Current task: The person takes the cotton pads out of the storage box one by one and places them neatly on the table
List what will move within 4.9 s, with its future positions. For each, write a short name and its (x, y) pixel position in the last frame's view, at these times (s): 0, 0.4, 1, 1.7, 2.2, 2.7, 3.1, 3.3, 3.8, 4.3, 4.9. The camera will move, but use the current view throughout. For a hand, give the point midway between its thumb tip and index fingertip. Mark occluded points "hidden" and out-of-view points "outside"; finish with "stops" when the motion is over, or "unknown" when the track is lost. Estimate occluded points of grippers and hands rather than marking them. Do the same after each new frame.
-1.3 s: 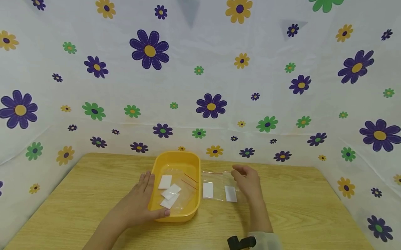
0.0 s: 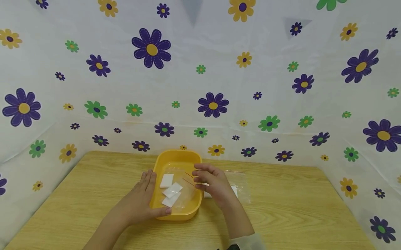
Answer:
right hand: (190, 166) (183, 167) (179, 169) (176, 169) (173, 170) (175, 166) (180, 164) (180, 165) (177, 166) (171, 169) (170, 168)

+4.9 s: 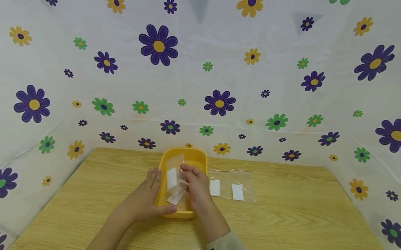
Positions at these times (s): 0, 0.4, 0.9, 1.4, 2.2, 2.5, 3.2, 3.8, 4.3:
clear zip bag with white cotton pad: (175, 174) (173, 178) (173, 178) (176, 176) (183, 172) (186, 172) (190, 173) (213, 176) (223, 175)
right hand: (176, 166) (175, 168) (175, 168) (178, 166) (186, 162) (189, 161) (193, 163) (213, 164) (223, 165)

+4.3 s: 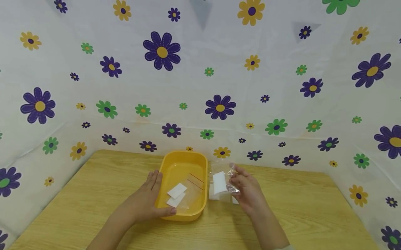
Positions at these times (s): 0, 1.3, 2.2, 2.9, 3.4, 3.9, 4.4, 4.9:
clear zip bag with white cotton pad: (223, 178) (247, 173) (254, 172) (259, 175) (262, 179) (263, 181) (264, 182) (265, 184)
right hand: (223, 168) (245, 165) (252, 165) (257, 167) (259, 169) (261, 171) stops

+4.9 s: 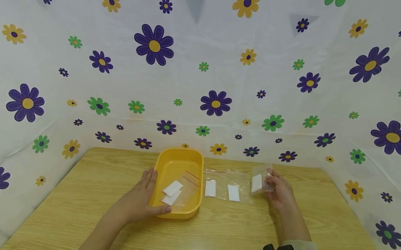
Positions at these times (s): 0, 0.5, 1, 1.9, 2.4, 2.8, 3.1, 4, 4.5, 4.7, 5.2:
clear zip bag with white cotton pad: (261, 181) (260, 183) (260, 186) (262, 190) (263, 192) stops
right hand: (258, 170) (256, 173) (255, 175) (258, 177) (260, 179) (260, 181) (261, 181) (242, 168) (214, 170) (206, 169) (192, 169)

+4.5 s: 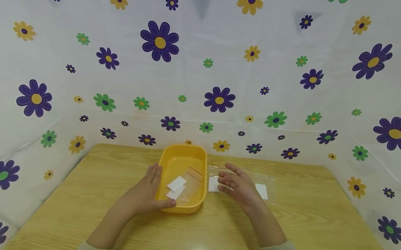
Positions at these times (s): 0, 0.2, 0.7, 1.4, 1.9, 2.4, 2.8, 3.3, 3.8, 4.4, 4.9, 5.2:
clear red-strip zip bag with cotton pad: (184, 179) (184, 179) (184, 179) (184, 179) (178, 176) (176, 177) (175, 175) (172, 179) (173, 174) (175, 168) (206, 171) (224, 171)
right hand: (217, 166) (210, 165) (196, 165) (189, 170) (184, 167) (182, 161) (183, 163) (172, 166) (173, 171) (174, 164) (204, 167) (220, 167)

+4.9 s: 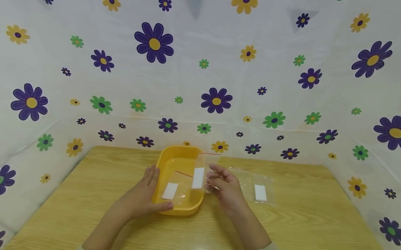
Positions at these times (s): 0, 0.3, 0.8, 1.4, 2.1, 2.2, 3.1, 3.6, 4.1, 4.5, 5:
clear red-strip zip bag with cotton pad: (204, 173) (222, 172) (241, 169) (254, 167) (264, 168) (265, 168) (271, 169) (278, 170) (282, 174) (285, 179) (287, 183)
right hand: (201, 169) (218, 168) (235, 163) (247, 161) (257, 162) (258, 162) (263, 162) (270, 162) (275, 164) (276, 167) (278, 175)

